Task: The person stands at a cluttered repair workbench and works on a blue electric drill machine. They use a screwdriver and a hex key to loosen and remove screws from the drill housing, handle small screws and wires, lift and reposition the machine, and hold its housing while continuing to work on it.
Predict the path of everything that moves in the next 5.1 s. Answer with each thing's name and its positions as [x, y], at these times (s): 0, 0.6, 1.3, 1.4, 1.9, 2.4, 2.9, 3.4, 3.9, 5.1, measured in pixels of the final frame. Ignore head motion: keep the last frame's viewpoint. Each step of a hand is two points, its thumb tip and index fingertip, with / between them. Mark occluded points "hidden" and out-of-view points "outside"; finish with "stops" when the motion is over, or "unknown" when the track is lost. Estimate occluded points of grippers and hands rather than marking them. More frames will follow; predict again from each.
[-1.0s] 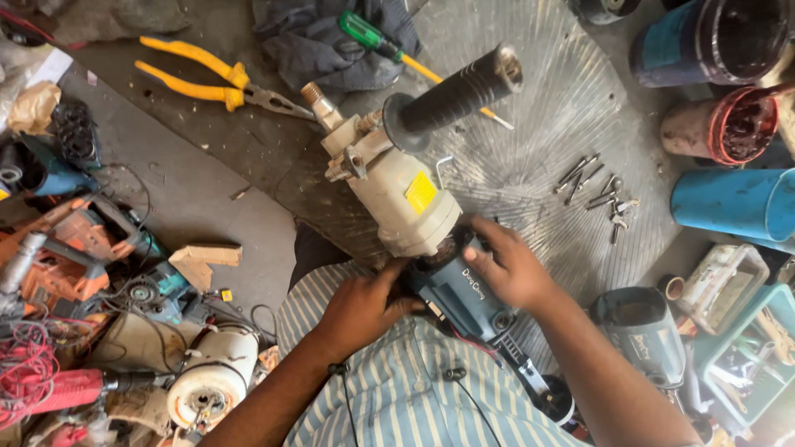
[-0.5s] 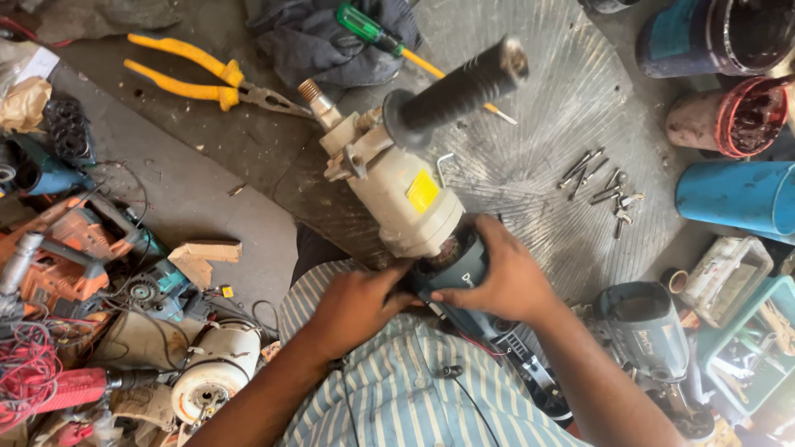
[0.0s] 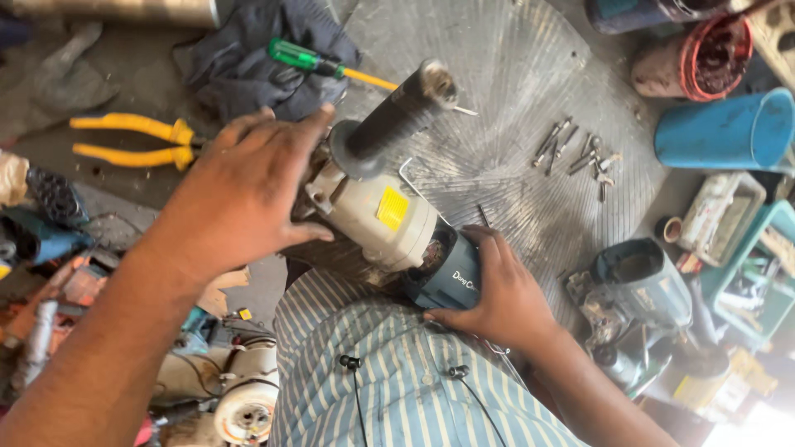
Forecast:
blue electric drill with grey gearbox and black side handle: [425, 248] [425, 256] [415, 261] [418, 260] [409, 253] [404, 263] [407, 254] [394, 240] [395, 241] [402, 246]
left hand: [324, 243]/[321, 102] [304, 240]/[335, 140] [291, 242]/[319, 161] [294, 245]/[329, 149] [286, 249]/[342, 155] [281, 249]/[328, 170] [280, 242]/[335, 166] [279, 234]/[328, 152] [287, 235]/[317, 151] [281, 242]/[315, 154]
right hand: [431, 316]/[473, 229] [423, 318]/[463, 235] [415, 323]/[464, 235] [426, 338]/[483, 248] [463, 339]/[506, 279] [453, 340]/[500, 288] [457, 326]/[498, 272] [457, 321]/[491, 264] [450, 336]/[490, 259] [448, 327]/[494, 257]

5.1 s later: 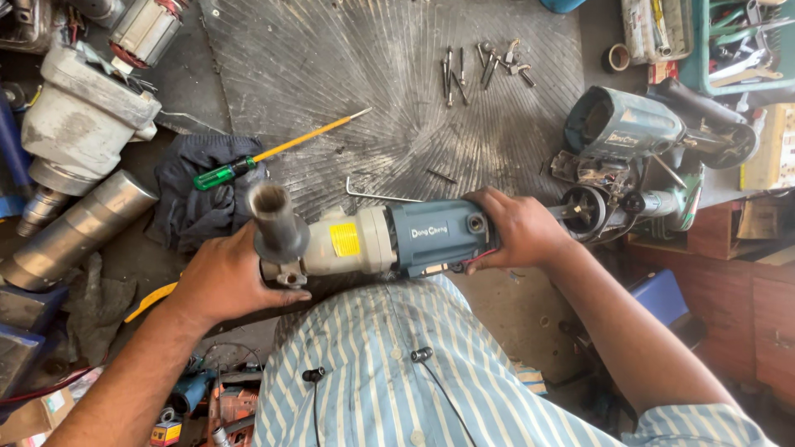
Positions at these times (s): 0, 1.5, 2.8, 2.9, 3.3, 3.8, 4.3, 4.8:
blue electric drill with grey gearbox and black side handle: [390, 240] [389, 226] [395, 250] [397, 250] [414, 264] [480, 226] stops
green-handled screwdriver with yellow shaft: [271, 153] [271, 153] [312, 134] [338, 158] [289, 206] [387, 195] [393, 204] [376, 176]
left hand: [303, 298]/[281, 222] [317, 286]/[294, 200] [316, 140]/[301, 129] [315, 168]/[319, 158] [354, 275]/[360, 266] [399, 273]/[410, 253] [404, 277]/[407, 255] [394, 265]/[410, 245]
right hand: [471, 273]/[469, 195] [459, 257]/[460, 176] [371, 287]/[417, 224] [373, 286]/[417, 224] [378, 283]/[420, 223] [396, 267]/[416, 223] [395, 263]/[417, 219] [384, 277]/[412, 223]

